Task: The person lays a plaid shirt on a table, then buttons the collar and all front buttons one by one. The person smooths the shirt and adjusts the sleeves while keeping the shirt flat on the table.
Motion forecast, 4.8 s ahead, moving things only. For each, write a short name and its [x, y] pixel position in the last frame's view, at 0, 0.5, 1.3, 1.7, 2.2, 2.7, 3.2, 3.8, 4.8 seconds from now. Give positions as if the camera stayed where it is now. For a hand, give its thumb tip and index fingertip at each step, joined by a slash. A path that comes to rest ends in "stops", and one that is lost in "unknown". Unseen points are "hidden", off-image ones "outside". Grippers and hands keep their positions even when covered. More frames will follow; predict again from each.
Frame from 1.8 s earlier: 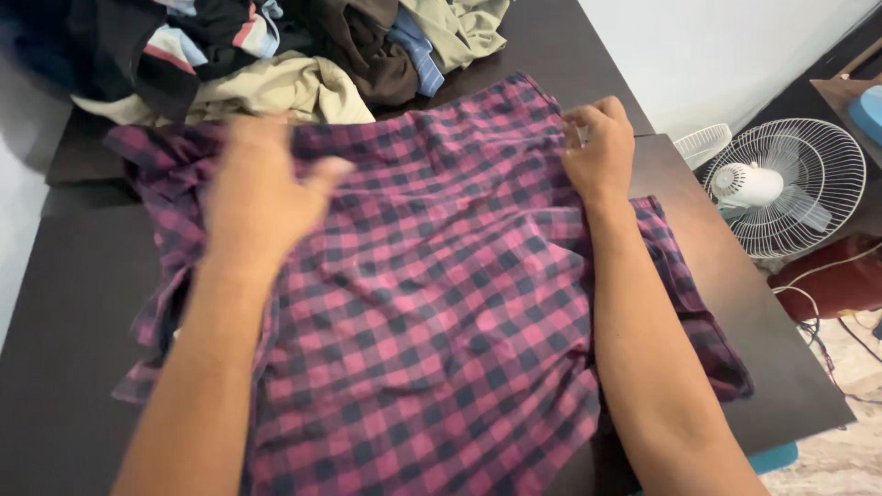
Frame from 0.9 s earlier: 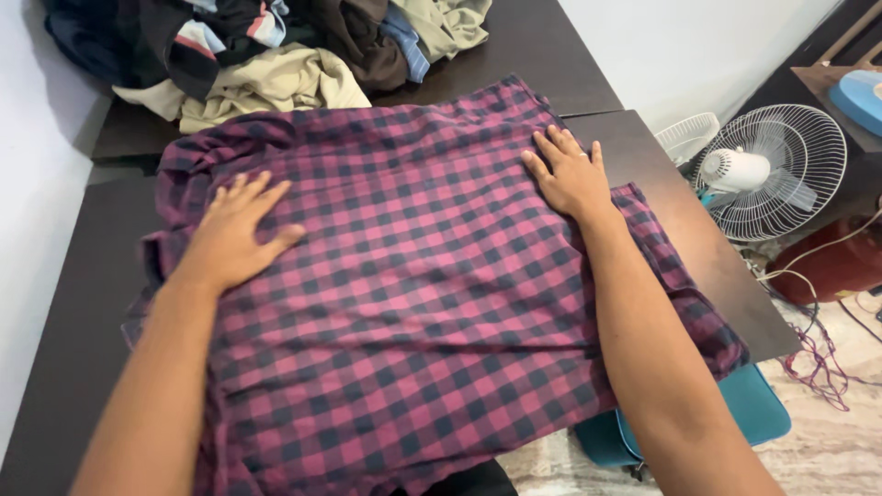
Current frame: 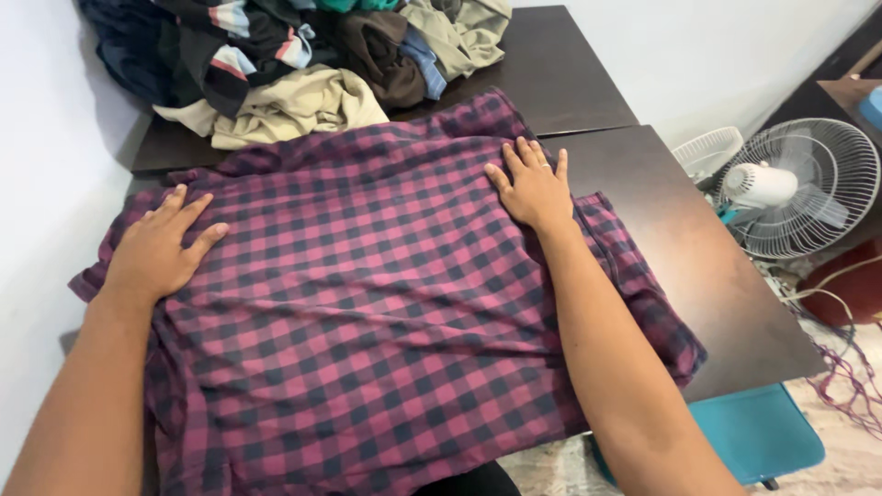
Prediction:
purple and navy plaid shirt: [369, 300] [372, 307] [394, 272] [401, 261] [414, 258] [373, 294] [382, 285] [404, 292] [407, 308]
left hand: [222, 228]/[205, 194] [416, 212]/[413, 173] [499, 122]/[481, 105] [487, 119]/[468, 103] [548, 98]/[555, 84] [523, 114]/[511, 106] [557, 275]/[562, 234] [532, 301]/[530, 249] outside/[243, 471]
right hand: [490, 167]/[509, 142] [492, 165]/[508, 142] [535, 164]/[539, 146] [536, 158]/[546, 138] [531, 147]/[536, 133] [533, 150]/[552, 140] [578, 171]/[593, 152] [650, 257]/[647, 243] [702, 368]/[686, 344]

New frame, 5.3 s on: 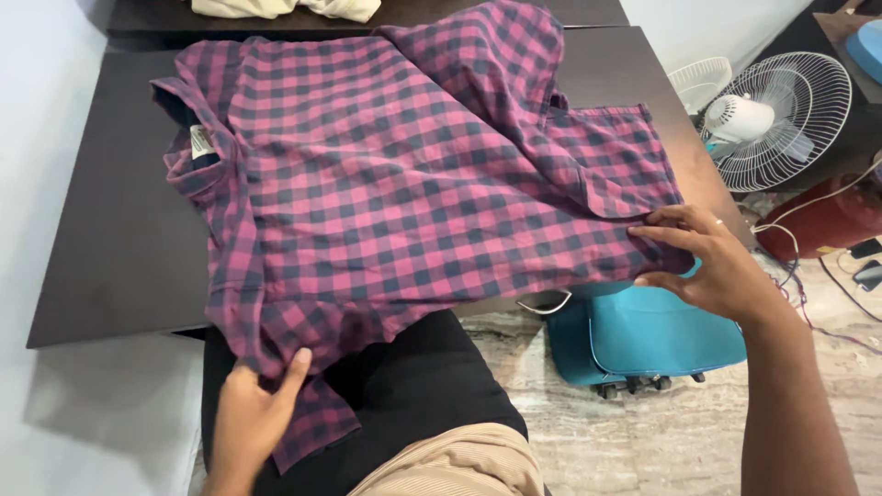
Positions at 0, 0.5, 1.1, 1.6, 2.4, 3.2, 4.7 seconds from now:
purple and navy plaid shirt: [400, 179] [396, 181] [390, 161] [374, 166] [416, 160] [417, 152] [415, 183]
left hand: [302, 358]/[285, 345] [171, 360]/[168, 330] [203, 207]/[165, 199] [533, 124]/[556, 101] [599, 101]/[613, 76] [611, 99]/[613, 93] [518, 163]/[533, 132]
right hand: [639, 288]/[631, 232] [675, 262]/[654, 235] [626, 173]/[622, 160] [618, 180]/[621, 164] [621, 188]/[629, 177] [637, 185]/[664, 174] [651, 170]/[675, 163]

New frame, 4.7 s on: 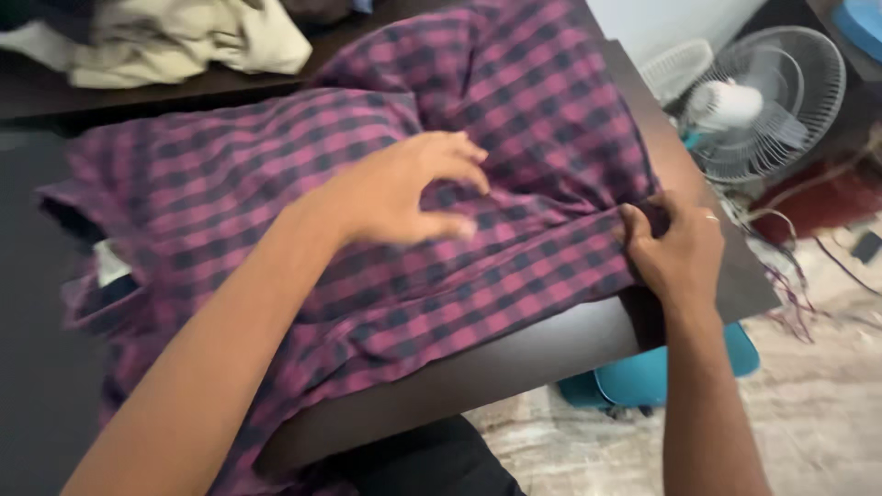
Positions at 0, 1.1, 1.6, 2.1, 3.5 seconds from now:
purple and navy plaid shirt: [358, 241] [358, 231] [360, 228] [371, 239] [376, 232]
left hand: [467, 234]/[482, 190] [530, 265]/[499, 167] [521, 230]/[531, 198] [539, 277]/[500, 156] [511, 264]/[504, 157]
right hand: [625, 206]/[652, 196] [597, 224]/[591, 188] [411, 184]/[421, 145] [520, 56]/[516, 60] [459, 91]/[469, 44]

